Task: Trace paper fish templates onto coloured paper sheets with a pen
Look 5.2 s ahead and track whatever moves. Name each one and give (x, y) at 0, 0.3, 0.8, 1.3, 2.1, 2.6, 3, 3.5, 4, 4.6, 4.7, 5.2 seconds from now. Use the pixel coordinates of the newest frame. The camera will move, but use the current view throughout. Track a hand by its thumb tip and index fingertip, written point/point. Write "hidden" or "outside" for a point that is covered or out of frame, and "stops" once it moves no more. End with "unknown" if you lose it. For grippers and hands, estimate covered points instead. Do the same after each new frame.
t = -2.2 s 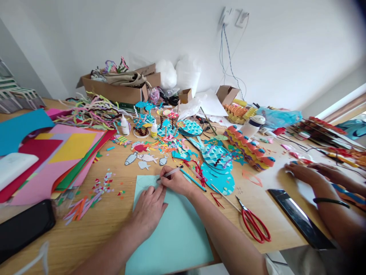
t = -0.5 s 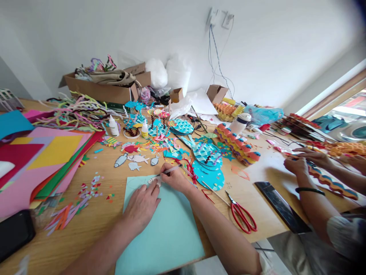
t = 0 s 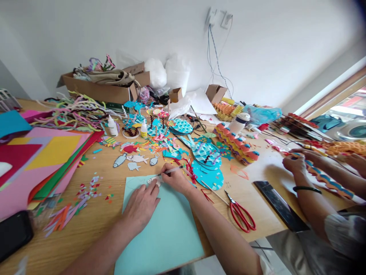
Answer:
pen with black tip: (169, 171) (170, 172) (173, 175) (173, 175) (177, 174) (177, 178) (177, 180) (176, 183) (177, 184) (179, 187) (179, 186) (178, 179)
right hand: (163, 175)/(163, 175) (164, 176)/(164, 176) (166, 179)/(164, 180) (167, 179)/(165, 179) (171, 177)/(169, 177) (170, 179)/(168, 179) (170, 179)/(169, 181) (169, 182)/(168, 184) (170, 184)/(169, 185) (172, 186)/(171, 188) (172, 186)/(171, 188) (171, 182)/(170, 183)

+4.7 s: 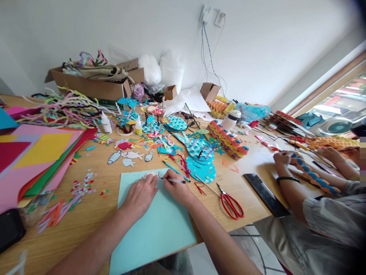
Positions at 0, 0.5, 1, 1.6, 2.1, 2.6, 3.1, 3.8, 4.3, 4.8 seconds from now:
pen with black tip: (173, 180) (172, 173) (169, 172) (165, 171) (167, 180) (168, 183) (166, 182) (166, 176) stops
left hand: (154, 188)/(158, 177) (153, 188)/(156, 180) (149, 186)/(155, 180) (146, 185)/(155, 178) stops
right hand: (167, 180)/(165, 182) (165, 177)/(164, 178) (163, 177)/(161, 178) (159, 176)/(158, 177) (160, 180)/(158, 182) (160, 183)/(158, 184) (159, 184)/(156, 185) (162, 180)/(160, 181) stops

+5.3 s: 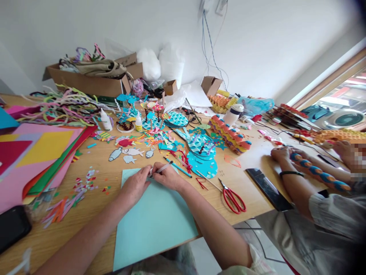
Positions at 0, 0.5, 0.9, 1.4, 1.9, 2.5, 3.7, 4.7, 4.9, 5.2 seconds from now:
pen with black tip: (161, 169) (159, 169) (168, 168) (167, 172) (166, 173) (167, 169) (155, 164) stops
left hand: (146, 182)/(152, 170) (146, 181)/(150, 167) (147, 182)/(152, 167) (147, 182)/(152, 175) (153, 196)/(159, 188) (155, 190)/(158, 177) (155, 190)/(157, 179) (155, 191)/(157, 183) stops
right hand: (155, 176)/(153, 176) (151, 176)/(149, 176) (161, 174)/(160, 174) (156, 168)/(153, 169) (156, 168)/(153, 170) (155, 167)/(151, 169) (151, 173)/(149, 173) (148, 173)/(148, 173) stops

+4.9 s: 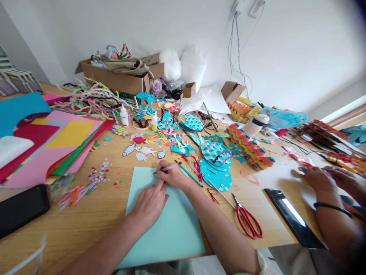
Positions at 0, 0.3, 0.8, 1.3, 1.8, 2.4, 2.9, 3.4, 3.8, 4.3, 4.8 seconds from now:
pen with black tip: (168, 167) (168, 167) (167, 167) (168, 166) (180, 173) (179, 180) (182, 176) (179, 163) (176, 177) (172, 181) (171, 181)
white paper fish template: (157, 174) (157, 174) (157, 174) (158, 173) (161, 174) (161, 173) (165, 168) (165, 155) stops
left hand: (163, 194)/(165, 186) (164, 194)/(165, 187) (163, 194)/(166, 186) (163, 193)/(166, 183) (163, 194)/(167, 182) (162, 194)/(167, 182) (156, 187)/(163, 181) (149, 196)/(153, 202) (147, 193)/(154, 197) (149, 194)/(156, 193) (147, 194)/(158, 191)
right hand: (159, 174)/(158, 174) (158, 174)/(159, 173) (159, 175)/(159, 174) (159, 175)/(161, 176) (168, 166)/(164, 167) (172, 176)/(167, 169) (175, 171)/(173, 163) (173, 157)/(172, 153) (167, 175)/(166, 173) (164, 176)/(162, 176) (163, 177)/(160, 176)

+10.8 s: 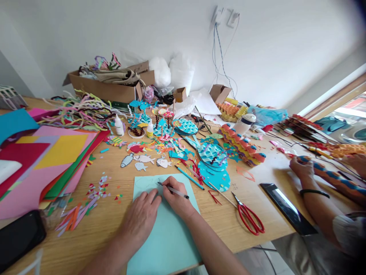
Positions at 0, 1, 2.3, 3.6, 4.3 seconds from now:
pen with black tip: (173, 190) (173, 190) (173, 189) (168, 190) (152, 191)
left hand: (151, 204)/(159, 202) (151, 204)/(159, 202) (152, 204)/(160, 202) (136, 207)/(148, 206) (134, 206)/(143, 204)
right hand: (165, 187)/(163, 188) (165, 187)/(163, 188) (165, 187)/(162, 188) (155, 187)/(155, 188) (145, 188)/(142, 188)

